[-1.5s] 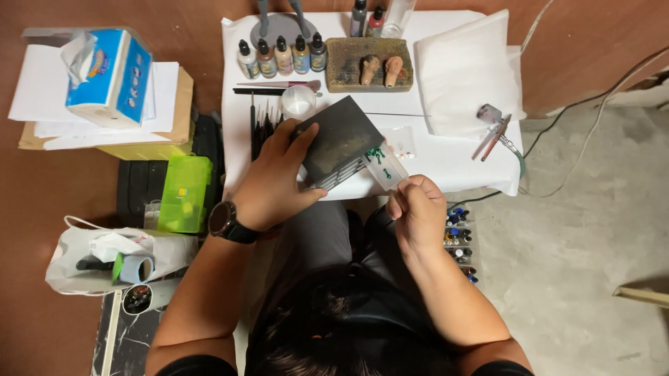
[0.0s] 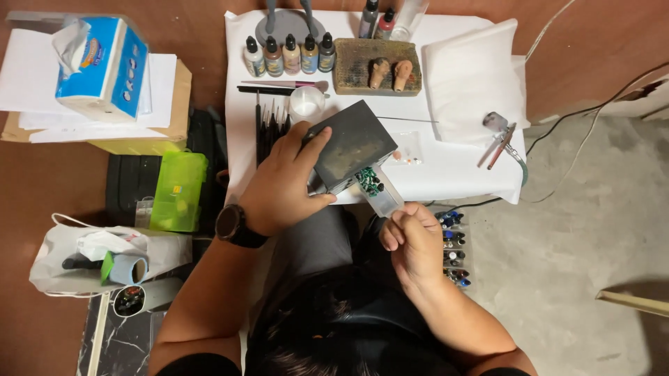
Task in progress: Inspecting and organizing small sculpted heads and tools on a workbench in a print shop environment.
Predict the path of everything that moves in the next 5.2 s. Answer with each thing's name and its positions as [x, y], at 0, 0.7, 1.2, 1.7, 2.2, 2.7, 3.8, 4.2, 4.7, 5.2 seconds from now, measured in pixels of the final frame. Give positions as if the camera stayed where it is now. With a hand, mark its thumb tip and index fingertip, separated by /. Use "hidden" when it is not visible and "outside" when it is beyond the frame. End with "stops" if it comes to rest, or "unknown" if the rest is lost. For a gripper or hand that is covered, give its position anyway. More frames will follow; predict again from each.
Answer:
left hand: [331, 201]/[327, 128] [330, 200]/[327, 129] [329, 203]/[329, 129] [334, 204]/[328, 128] [338, 187]/[329, 127] [341, 192]/[328, 128] [335, 194]/[325, 128] stops
right hand: [394, 212]/[399, 217] [348, 192]/[351, 196] [372, 225]/[375, 224] [339, 190]/[338, 191] [360, 219]/[365, 224] [360, 185]/[357, 187] [378, 166]/[377, 170] [400, 198]/[406, 204] [404, 205]/[408, 211] [382, 184]/[380, 176]

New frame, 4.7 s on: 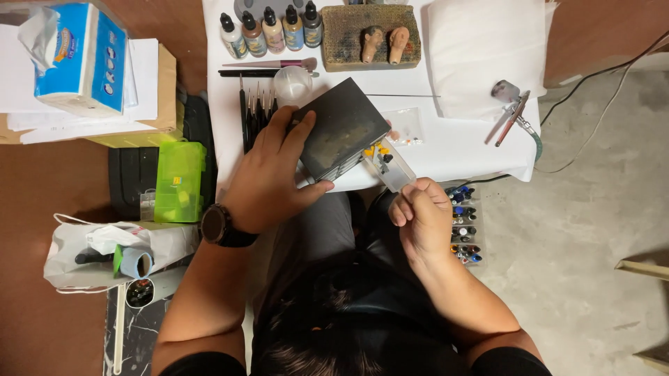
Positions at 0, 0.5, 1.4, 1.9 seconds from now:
right hand: [405, 188]/[410, 194] [380, 166]/[378, 158] [398, 189]/[403, 195] [351, 171]/[350, 171]

